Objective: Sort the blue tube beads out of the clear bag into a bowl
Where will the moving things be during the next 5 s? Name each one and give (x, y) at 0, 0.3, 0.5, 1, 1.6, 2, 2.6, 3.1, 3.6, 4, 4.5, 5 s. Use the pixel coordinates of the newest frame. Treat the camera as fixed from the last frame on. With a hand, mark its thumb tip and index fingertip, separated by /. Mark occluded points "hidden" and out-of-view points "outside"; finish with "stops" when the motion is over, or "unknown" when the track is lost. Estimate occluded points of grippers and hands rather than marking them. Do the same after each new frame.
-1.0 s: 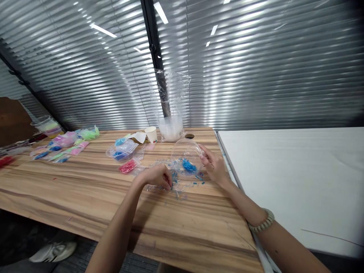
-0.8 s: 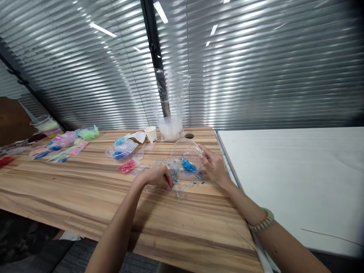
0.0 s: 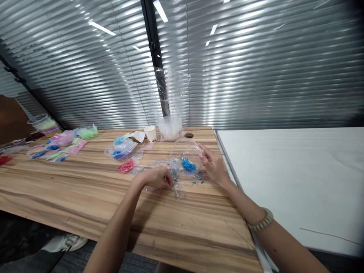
left hand: (168, 188)/(171, 190) (174, 173)/(175, 175) (180, 164)/(180, 167) (183, 164)/(184, 161) (168, 186)/(173, 184) (169, 184)/(172, 183) (170, 184)/(173, 182) (169, 185)/(173, 184) (170, 181)/(171, 181) (181, 169)/(180, 172) (180, 164)/(182, 161) (173, 183)/(178, 182)

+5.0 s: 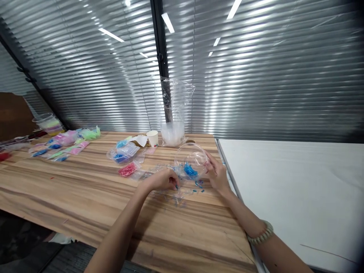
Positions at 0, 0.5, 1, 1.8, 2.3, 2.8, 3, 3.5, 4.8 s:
left hand: (174, 189)/(179, 188) (174, 186)/(177, 188) (182, 172)/(182, 172) (169, 186)/(175, 182) (173, 183)/(177, 179) (176, 181)/(177, 182) (182, 171)/(179, 173) (186, 168)/(187, 168) (173, 181)/(174, 182)

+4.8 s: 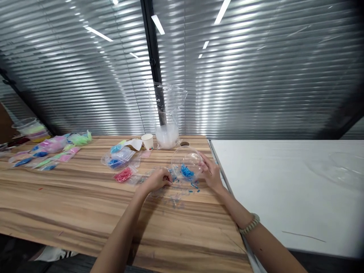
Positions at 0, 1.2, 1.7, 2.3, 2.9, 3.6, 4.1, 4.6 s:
clear plastic bowl with blue beads: (187, 164) (190, 164) (189, 165) (190, 163) (197, 156) (196, 155) (194, 157) (194, 158)
left hand: (170, 184)/(171, 185) (162, 180)/(166, 182) (163, 179)/(168, 182) (169, 175)/(172, 179) (177, 176)/(179, 177) (185, 182)/(196, 180) (189, 184)/(194, 182) (182, 182)/(187, 181)
right hand: (202, 162)/(198, 153) (205, 161)/(201, 154) (205, 162)/(201, 154) (205, 161)/(201, 154) (212, 158)/(212, 148) (212, 157)/(210, 150) (210, 158)/(208, 151) (208, 159)/(207, 151)

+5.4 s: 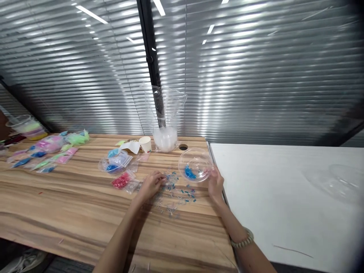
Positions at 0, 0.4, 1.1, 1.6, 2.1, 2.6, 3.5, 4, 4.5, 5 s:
clear plastic bowl with blue beads: (195, 165) (195, 164) (191, 168) (190, 166) (191, 167) (190, 167) (191, 167) (184, 173) (184, 175) (187, 171)
left hand: (165, 179)/(166, 182) (168, 190)/(169, 189) (168, 189)/(170, 188) (166, 186)/(170, 188) (169, 185)/(171, 187) (171, 186)/(172, 188) (171, 186)/(174, 189) (174, 181)/(177, 184) (175, 182)/(181, 180) (156, 170)/(155, 175)
right hand: (212, 169)/(206, 165) (212, 169)/(204, 167) (207, 170)/(203, 162) (207, 169)/(204, 161) (207, 168)/(203, 161) (207, 168)/(203, 161) (208, 168)/(203, 161) (201, 172)/(197, 163) (200, 172)/(196, 163) (204, 170)/(198, 162)

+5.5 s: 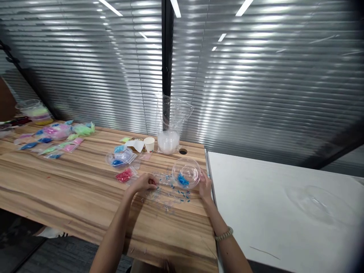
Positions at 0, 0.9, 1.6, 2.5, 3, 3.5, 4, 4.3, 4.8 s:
clear plastic bowl with blue beads: (186, 173) (187, 174) (186, 173) (191, 170) (192, 170) (193, 170) (186, 164) (187, 164) (190, 163)
left hand: (156, 187)/(156, 186) (157, 188)/(159, 188) (160, 178)/(161, 179) (159, 179)/(163, 178) (159, 179)/(163, 179) (158, 175)/(162, 174) (174, 166)/(174, 167) (182, 166)/(183, 167) (168, 170)/(172, 173)
right hand: (201, 174)/(197, 168) (201, 174)/(198, 167) (201, 175)/(197, 168) (208, 171)/(199, 173) (208, 170)/(200, 173) (209, 171)/(199, 173) (200, 167)/(198, 159) (200, 167)/(197, 160) (204, 165)/(201, 161)

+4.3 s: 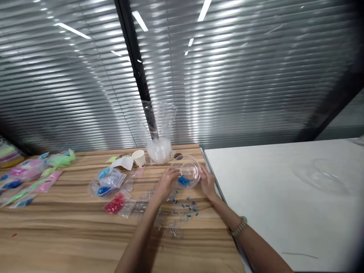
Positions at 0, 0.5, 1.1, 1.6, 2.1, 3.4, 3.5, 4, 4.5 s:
left hand: (180, 175)/(182, 176) (166, 183)/(171, 185) (167, 186)/(172, 184) (162, 181)/(169, 178) (166, 181)/(170, 181) (174, 185)/(176, 187) (174, 185)/(176, 187) (174, 175)/(176, 176) (181, 178)/(183, 178)

